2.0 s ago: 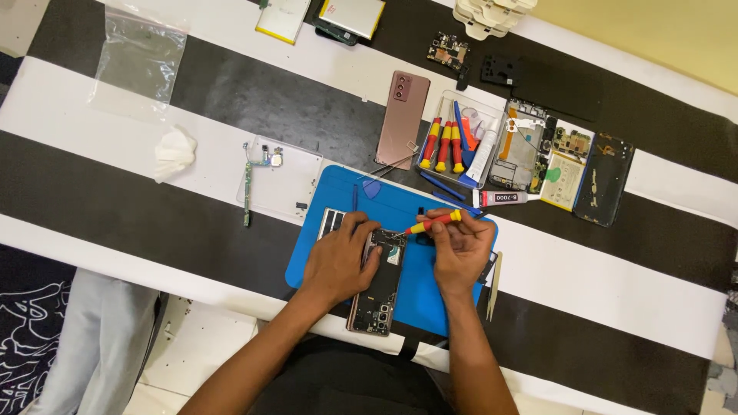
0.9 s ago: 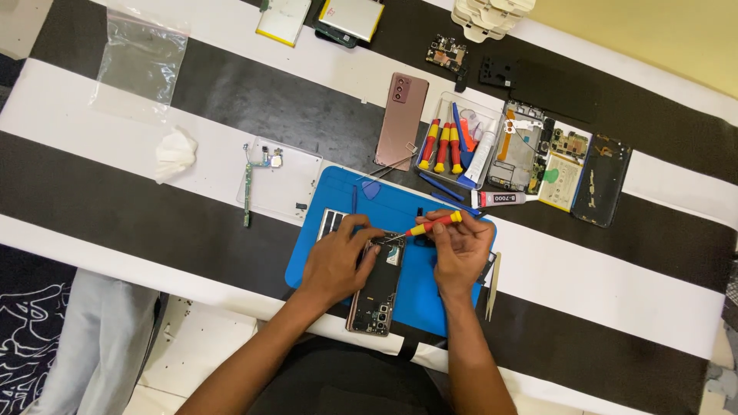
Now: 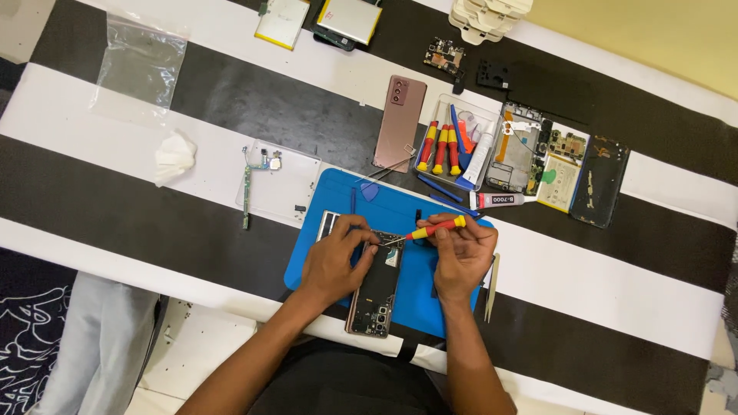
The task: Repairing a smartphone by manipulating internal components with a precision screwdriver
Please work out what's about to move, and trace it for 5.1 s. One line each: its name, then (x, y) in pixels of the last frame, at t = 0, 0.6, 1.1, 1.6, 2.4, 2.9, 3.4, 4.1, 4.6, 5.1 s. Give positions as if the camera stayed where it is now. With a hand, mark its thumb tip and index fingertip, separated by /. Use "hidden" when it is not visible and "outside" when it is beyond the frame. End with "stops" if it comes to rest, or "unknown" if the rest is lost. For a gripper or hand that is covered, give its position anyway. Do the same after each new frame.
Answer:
red and yellow precision screwdriver: (430, 231) (430, 232) (430, 231) (428, 230) (428, 230) (427, 230) (407, 243) (391, 239) (399, 247) (398, 239)
right hand: (440, 228)/(466, 217) (438, 232)/(466, 219) (440, 231)/(466, 220) (436, 230)/(463, 219) (435, 229)/(463, 219) (434, 230)/(460, 220) (407, 247)/(417, 239) (388, 254)/(390, 243) (399, 249)/(398, 251) (390, 253)/(399, 242)

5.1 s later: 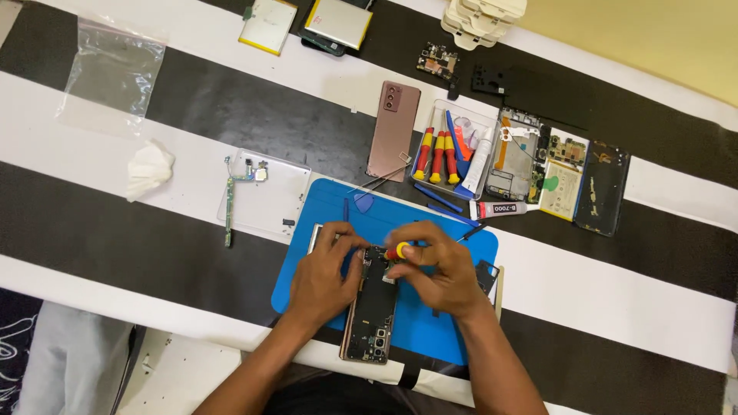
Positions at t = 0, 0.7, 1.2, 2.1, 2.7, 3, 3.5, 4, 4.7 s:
red and yellow precision screwdriver: (395, 251) (392, 257) (397, 254) (395, 255) (399, 255) (400, 257) (403, 252) (417, 251) (294, 212)
left hand: (357, 250)/(366, 249) (356, 251)/(363, 249) (355, 249)/(364, 248) (357, 251)/(365, 250) (359, 257)/(366, 255) (356, 258)/(365, 256) (354, 258)/(363, 255) (283, 233)/(282, 227) (265, 234)/(269, 226)
right hand: (387, 268)/(397, 255) (384, 265)/(390, 258) (392, 262)/(404, 261) (399, 252)/(398, 261) (404, 246)/(406, 260) (408, 249)/(409, 262) (410, 241)/(412, 254) (424, 252)/(445, 256) (285, 210)/(299, 206)

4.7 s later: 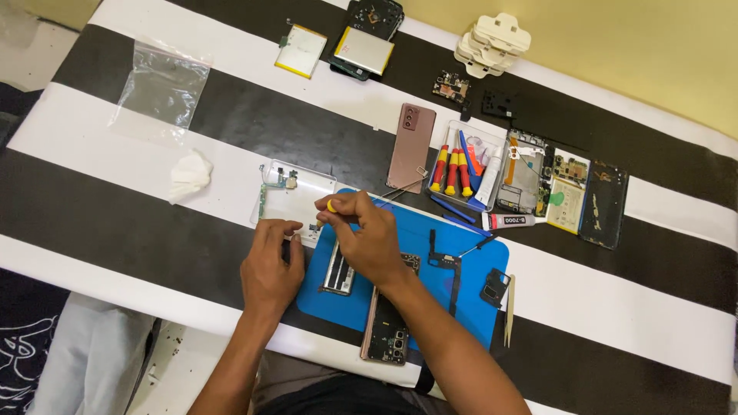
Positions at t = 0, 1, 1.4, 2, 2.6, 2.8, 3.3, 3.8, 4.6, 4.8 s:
red and yellow precision screwdriver: (327, 213) (413, 233) (451, 255) (460, 260) (454, 267) (468, 261) (461, 257) (456, 255) (453, 261) (454, 265)
left hand: (295, 235)/(299, 228) (352, 250)/(357, 243) (385, 259)/(390, 256) (397, 267)/(400, 265) (397, 266)/(401, 264) (399, 267)/(402, 250) (401, 287)/(405, 265) stops
right hand: (320, 211)/(332, 208) (428, 230)/(451, 230) (468, 251)/(492, 254) (476, 256)/(499, 256) (465, 271)/(489, 272) (477, 264)/(505, 268) (470, 258)/(493, 262) (465, 257)/(489, 263) (457, 271)/(479, 265) (459, 274)/(475, 272)

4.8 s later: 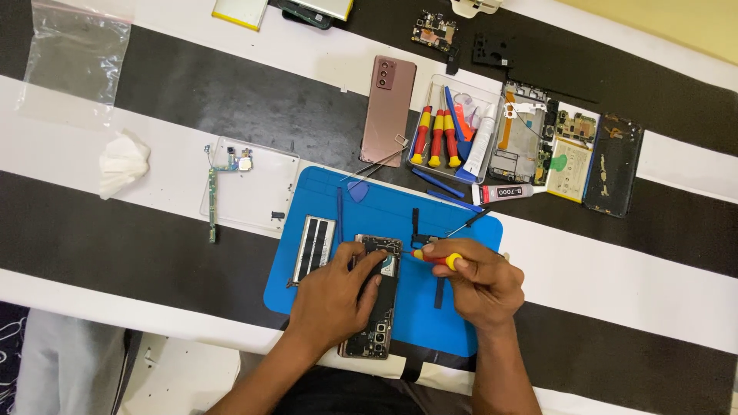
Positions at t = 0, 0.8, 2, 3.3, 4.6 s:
red and yellow precision screwdriver: (435, 257) (438, 255) (443, 236) (449, 239) (466, 262)
left hand: (378, 278)/(383, 249) (378, 279)/(384, 250) (379, 279)/(382, 252) (385, 265)/(388, 264) (389, 248)/(397, 265)
right hand: (441, 266)/(458, 267) (450, 260)/(478, 260) (467, 223)/(481, 224) (470, 214)/(481, 211) (507, 261)/(533, 261)

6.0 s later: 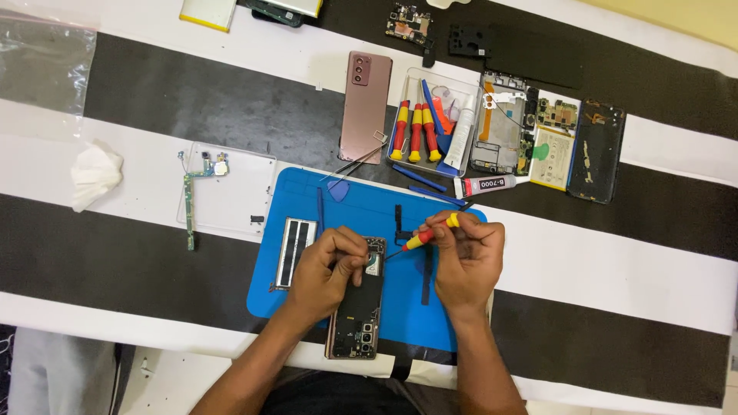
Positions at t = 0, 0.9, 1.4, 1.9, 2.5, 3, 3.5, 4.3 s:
red and yellow precision screwdriver: (424, 236) (441, 263) (445, 264) (446, 263) (447, 264) (446, 265) (442, 269) (441, 268)
left hand: (361, 250)/(364, 254) (364, 262)/(361, 232) (371, 261)/(371, 238) (372, 263)/(371, 240) (372, 263)/(372, 242) (373, 264)/(374, 242) (371, 264)/(367, 239) (369, 264)/(364, 239)
right hand: (440, 225)/(461, 222) (457, 265)/(496, 256) (461, 268)/(503, 260) (464, 268)/(507, 263) (464, 268)/(506, 265) (464, 264)/(505, 270) (455, 273)/(497, 275) (453, 271)/(496, 277)

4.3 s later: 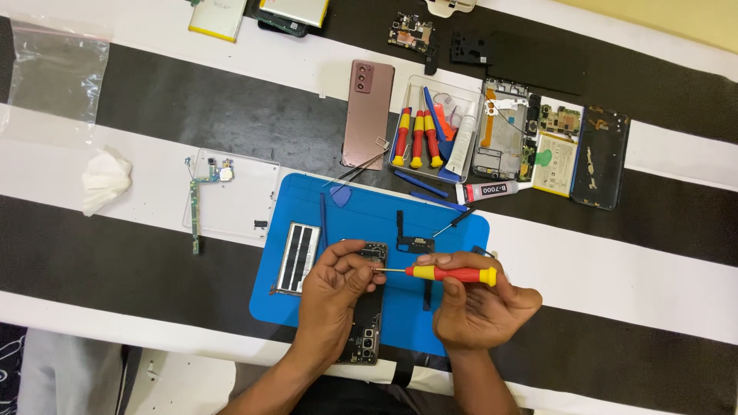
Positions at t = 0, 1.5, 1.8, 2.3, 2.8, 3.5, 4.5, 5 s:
red and yellow precision screwdriver: (438, 273) (426, 252) (419, 246) (412, 241) (412, 239) (411, 238) (401, 242) (387, 252)
left hand: (368, 269)/(364, 244) (344, 279)/(357, 261) (350, 279)/(360, 257) (356, 277)/(364, 252) (356, 276)/(364, 253) (355, 280)/(364, 252) (355, 278)/(363, 251) (352, 274)/(363, 252)
right hand: (451, 276)/(494, 283) (432, 252)/(471, 254) (426, 248)/(464, 245) (419, 246)/(453, 238) (420, 243)/(452, 229) (420, 242)/(452, 234) (407, 252)/(427, 232) (391, 262)/(396, 252)

